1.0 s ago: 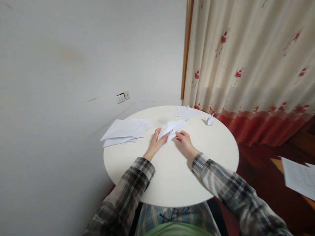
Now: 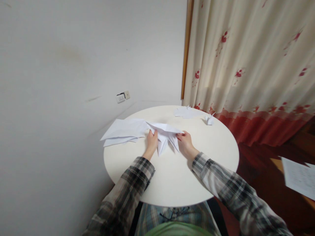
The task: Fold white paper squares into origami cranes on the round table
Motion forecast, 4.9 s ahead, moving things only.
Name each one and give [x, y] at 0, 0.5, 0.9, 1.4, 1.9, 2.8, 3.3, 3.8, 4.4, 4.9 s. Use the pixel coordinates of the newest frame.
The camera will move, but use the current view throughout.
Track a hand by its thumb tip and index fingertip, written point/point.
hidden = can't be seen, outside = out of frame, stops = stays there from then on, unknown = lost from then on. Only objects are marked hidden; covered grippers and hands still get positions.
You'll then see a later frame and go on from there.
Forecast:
creased white paper square: [165, 134] [167, 133] [167, 133] [165, 132] [167, 135] [170, 140] [172, 140] [173, 143] [176, 146] [176, 148]
left hand: [156, 130]/[157, 128] [156, 129]/[157, 128] [158, 129]/[159, 128] [154, 130]/[153, 131] [156, 134]/[154, 138] [164, 140]/[164, 140] [173, 144]/[172, 137] [166, 142]/[161, 135] [171, 142]/[169, 142] [171, 144]/[169, 137]
right hand: [176, 135]/[179, 135] [177, 131]/[175, 133] [174, 134]/[176, 134] [180, 131]/[179, 133] [185, 132]/[185, 133] [180, 137]/[176, 136] [173, 141]/[170, 139] [180, 139]/[182, 132] [182, 137]/[179, 130] [173, 143]/[174, 135]

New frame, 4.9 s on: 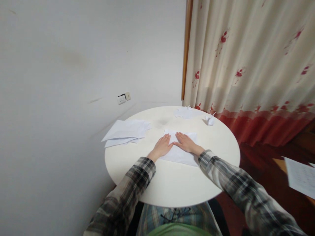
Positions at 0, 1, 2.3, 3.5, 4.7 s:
creased white paper square: [177, 147] [172, 139] [174, 143] stops
left hand: [172, 143]/[171, 136] [168, 139]/[169, 134] [162, 138]/[156, 134] [159, 136]/[157, 142] [170, 141]/[166, 136]
right hand: [174, 142]/[175, 135] [173, 136]/[170, 131] [182, 138]/[184, 131] [182, 137]/[184, 131] [182, 136]/[186, 127]

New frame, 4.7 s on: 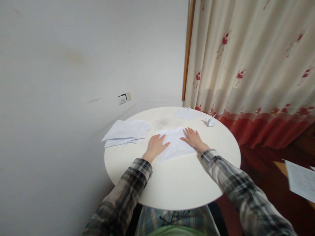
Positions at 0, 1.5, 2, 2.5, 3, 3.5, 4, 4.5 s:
left hand: [169, 143]/[165, 137] [171, 143]/[166, 139] [169, 141]/[171, 137] [167, 141]/[162, 136] [167, 141]/[162, 139] [171, 143]/[168, 136] [168, 142]/[165, 136] [168, 139]/[166, 138]
right hand: [181, 137]/[185, 129] [193, 132]/[194, 126] [172, 140]/[172, 134] [179, 141]/[181, 134] [183, 137]/[185, 129] [173, 143]/[173, 137] [187, 135]/[189, 129] [182, 134]/[182, 127]

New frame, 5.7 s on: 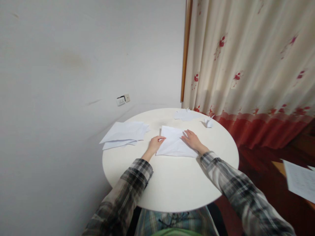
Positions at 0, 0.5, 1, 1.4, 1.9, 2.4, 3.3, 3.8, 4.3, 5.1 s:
creased white paper square: [175, 141] [133, 125] [130, 133] [125, 131] stops
white origami paper crane: [209, 123] [209, 123] [209, 123] [209, 123] [211, 124] [211, 123] [213, 123] [211, 123] [198, 125] [169, 131]
left hand: [163, 139]/[166, 138] [134, 134]/[133, 130] [131, 138]/[127, 137] [147, 133]/[149, 130] [150, 140]/[157, 136] [151, 140]/[159, 137] [153, 138]/[158, 137] [153, 138]/[159, 137] [161, 136]/[164, 134] [168, 136]/[165, 134]
right hand: [183, 137]/[184, 132] [188, 135]/[189, 132] [187, 135]/[188, 132] [187, 134]/[187, 131] [213, 126]/[215, 122] [204, 128]/[207, 125] [205, 129]/[210, 125] [206, 128]/[209, 126] unknown

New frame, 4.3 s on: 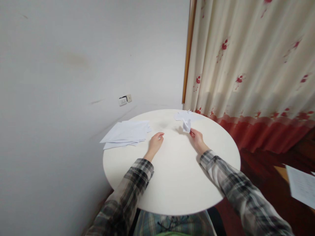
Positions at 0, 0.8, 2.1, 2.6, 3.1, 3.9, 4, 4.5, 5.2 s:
white origami paper crane: [198, 127] [170, 132] [169, 131] [169, 131] [170, 132] [169, 132] [169, 132] [169, 133] [172, 134]
left hand: [161, 137]/[164, 135] [169, 137]/[166, 135] [164, 137]/[166, 133] [164, 137]/[163, 129] [165, 137]/[166, 131] [165, 138]/[166, 134] [164, 139]/[166, 135] [164, 138]/[167, 137] [168, 140]/[171, 139]

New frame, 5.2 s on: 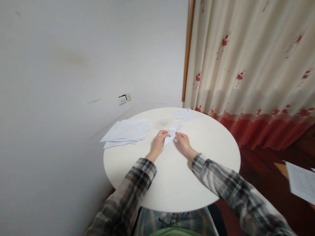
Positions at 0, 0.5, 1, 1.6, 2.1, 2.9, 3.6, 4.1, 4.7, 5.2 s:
white origami paper crane: [172, 133] [174, 133] [174, 133] [176, 133] [179, 132] [181, 130] [170, 139] [168, 144] [168, 141] [169, 145]
left hand: [168, 139]/[172, 138] [170, 141]/[175, 137] [171, 140]/[171, 135] [175, 139]/[176, 141] [174, 138]/[173, 144] [173, 137]/[171, 145] [167, 134]/[169, 134] [165, 134]/[167, 135] [169, 135]/[172, 136] [173, 138]/[175, 139]
right hand: [176, 133]/[174, 136] [177, 132]/[177, 136] [176, 133]/[179, 134] [176, 133]/[179, 133] [181, 131]/[183, 132] [184, 130]/[186, 132] [171, 139]/[171, 140] [169, 143]/[170, 144] [173, 135]/[173, 139] [175, 134]/[174, 135]

